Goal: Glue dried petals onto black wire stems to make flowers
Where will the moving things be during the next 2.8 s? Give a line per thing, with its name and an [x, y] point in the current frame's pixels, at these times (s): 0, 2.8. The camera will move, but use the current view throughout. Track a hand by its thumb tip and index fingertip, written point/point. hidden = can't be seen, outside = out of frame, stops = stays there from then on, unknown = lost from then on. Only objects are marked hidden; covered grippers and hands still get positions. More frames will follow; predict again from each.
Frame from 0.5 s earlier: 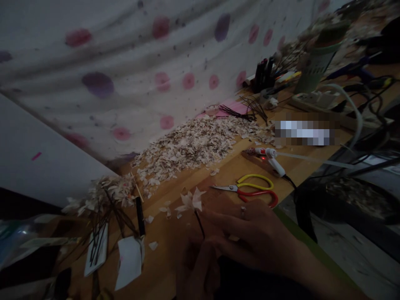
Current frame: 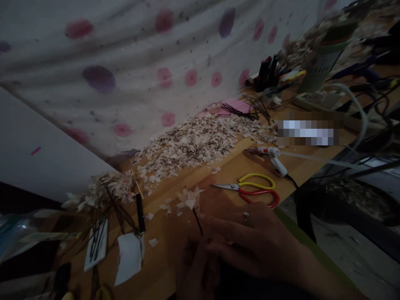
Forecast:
dried-petal flower on black wire stem: [193, 208] [196, 199]
white and red hot glue gun: [270, 154] [245, 223]
left hand: [207, 238]/[207, 242] [208, 227]/[218, 239]
right hand: [212, 241]/[201, 223] [244, 229]/[232, 219]

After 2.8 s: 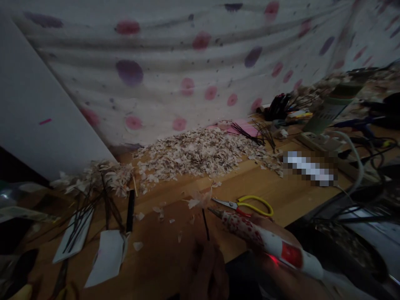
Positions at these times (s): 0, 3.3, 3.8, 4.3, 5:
dried-petal flower on black wire stem: [202, 208] [126, 226] [87, 245] [63, 263] [69, 264]
white and red hot glue gun: [269, 242] hidden hidden [263, 183] [263, 183]
left hand: [213, 240]/[217, 256] [146, 248]/[144, 264] [112, 259]/[109, 276] [85, 279]/outside [83, 284]/outside

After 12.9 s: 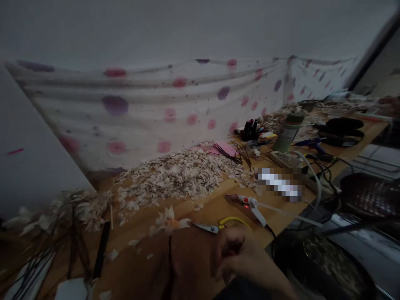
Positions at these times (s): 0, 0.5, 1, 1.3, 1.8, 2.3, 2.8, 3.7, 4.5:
dried-petal flower on black wire stem: hidden hidden [137, 245] [144, 235] [144, 254] [138, 240] [189, 228] stops
right hand: [207, 278]/[217, 264] [197, 247]/[205, 247] [184, 262]/[172, 251] [181, 273]/[171, 258] [188, 248]/[191, 248] [201, 236]/[199, 234] [225, 224]/[225, 239] [207, 231]/[210, 250] [193, 237]/[188, 233]

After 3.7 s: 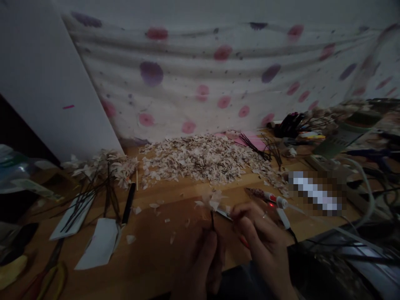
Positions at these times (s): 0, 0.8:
left hand: [216, 231]/[220, 246] [219, 225]/[223, 236]
right hand: [237, 216]/[238, 235] [220, 217]/[216, 213]

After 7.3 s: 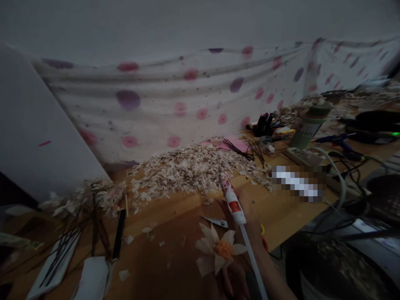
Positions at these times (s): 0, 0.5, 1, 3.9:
dried-petal flower on black wire stem: hidden [175, 215] [185, 215] hidden
white and red hot glue gun: [233, 202] [243, 248] [234, 255] [222, 204]
right hand: [217, 199]/[223, 199] [228, 256]/[225, 253] [220, 260]/[227, 246] [189, 245]/[196, 247]

